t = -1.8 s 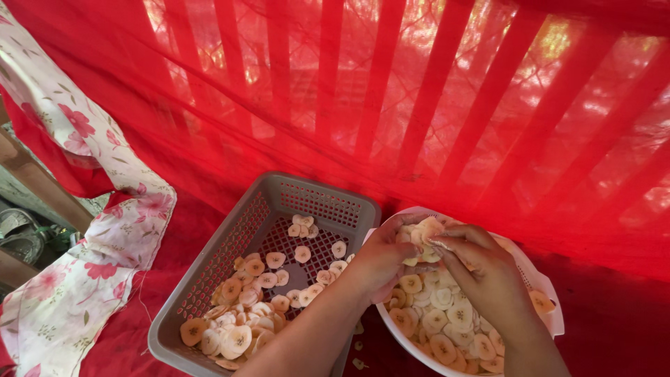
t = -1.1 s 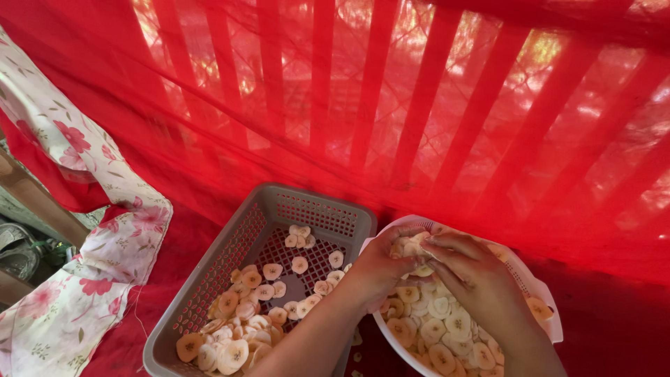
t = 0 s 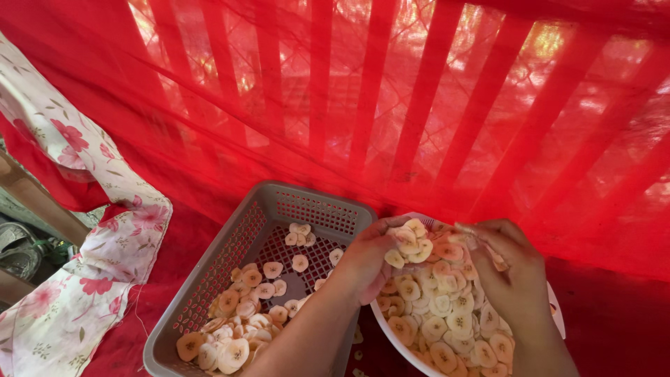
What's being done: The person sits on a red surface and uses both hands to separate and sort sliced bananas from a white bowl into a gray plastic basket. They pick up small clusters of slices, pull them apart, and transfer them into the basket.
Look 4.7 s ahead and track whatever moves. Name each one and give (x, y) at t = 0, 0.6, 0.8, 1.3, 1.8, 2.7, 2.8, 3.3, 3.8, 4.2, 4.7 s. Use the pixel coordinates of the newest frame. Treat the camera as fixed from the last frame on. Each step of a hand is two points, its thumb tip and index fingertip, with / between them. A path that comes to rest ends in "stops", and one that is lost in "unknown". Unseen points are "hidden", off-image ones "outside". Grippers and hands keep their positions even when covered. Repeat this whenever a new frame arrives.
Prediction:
cluster of banana slices: (409, 243) (420, 256) (422, 257) (412, 258) (416, 250) (420, 232) (422, 233) (419, 232) (416, 236) (423, 241) (422, 236)
left hand: (400, 235)/(415, 220) (414, 245)/(428, 229) (414, 246)/(428, 230) (413, 245)/(427, 227) (413, 244)/(423, 229) (411, 240)/(419, 213) (412, 240)/(419, 214) (407, 237)/(416, 209) (400, 228)/(417, 210) (406, 233)/(424, 216) (405, 233)/(422, 214)
right hand: (471, 241)/(466, 225) (437, 262)/(427, 242) (443, 255)/(435, 239) (424, 262)/(420, 243) (460, 239)/(454, 221) (421, 274)/(411, 255) (430, 275)/(417, 257) (418, 275)/(413, 255) (438, 261)/(437, 239) (447, 254)/(442, 242) (425, 275)/(413, 257)

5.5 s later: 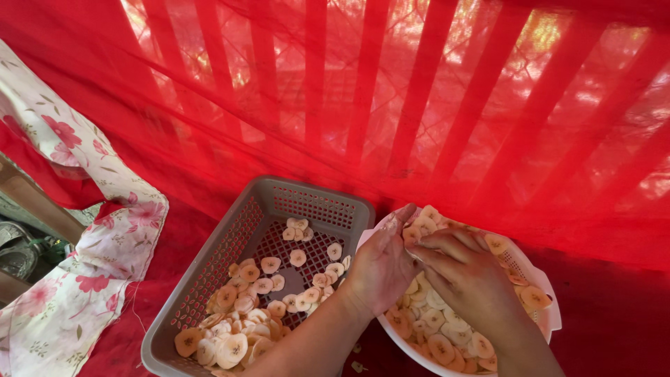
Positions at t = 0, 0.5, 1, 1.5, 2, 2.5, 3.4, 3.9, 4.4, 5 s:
cluster of banana slices: (421, 226) (416, 224) (414, 218) (427, 224) (429, 224) (425, 225) (428, 226) (424, 240) (403, 220) (406, 225)
left hand: (396, 220)/(419, 205) (384, 209)/(406, 196) (380, 211)/(401, 191) (398, 214)/(423, 204) (401, 219)/(416, 203) (409, 240)/(407, 202) (409, 229)/(415, 205) (423, 240)/(425, 220) (396, 221)/(401, 207) (403, 226)/(404, 214)
right hand: (422, 269)/(410, 247) (442, 265)/(429, 250) (439, 272)/(432, 264) (426, 262)/(417, 245) (436, 254)/(425, 236) (446, 245)/(441, 225) (442, 247)/(448, 234) (445, 245)/(444, 236) (450, 247)/(449, 232) (441, 249)/(437, 238)

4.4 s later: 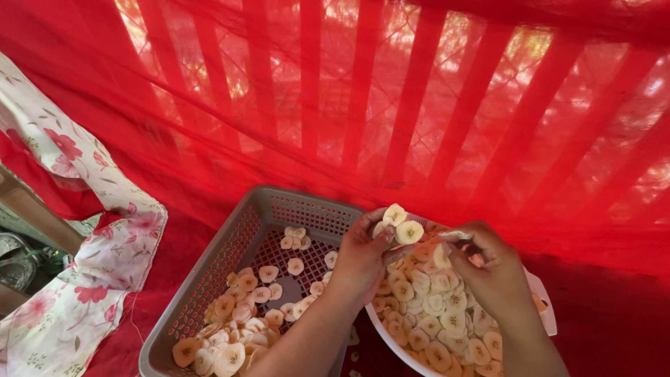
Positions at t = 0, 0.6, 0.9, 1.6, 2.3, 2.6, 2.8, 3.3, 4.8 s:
cluster of banana slices: (399, 225) (402, 230) (408, 234) (400, 231) (413, 244) (421, 253) (426, 259) (422, 263) (408, 254)
left hand: (392, 226)/(396, 212) (399, 231)/(400, 219) (398, 231)/(410, 224) (402, 235)/(403, 226) (416, 246)/(420, 231) (420, 250)/(427, 236) (418, 244)/(433, 244) (410, 241)/(424, 248) (401, 233)/(414, 233)
right hand: (445, 252)/(443, 236) (436, 254)/(432, 242) (456, 240)/(461, 223) (441, 249)/(436, 240) (458, 236)/(470, 211) (463, 238)/(466, 217) (432, 258)/(429, 231) (431, 260)/(428, 245) (451, 248)/(451, 235)

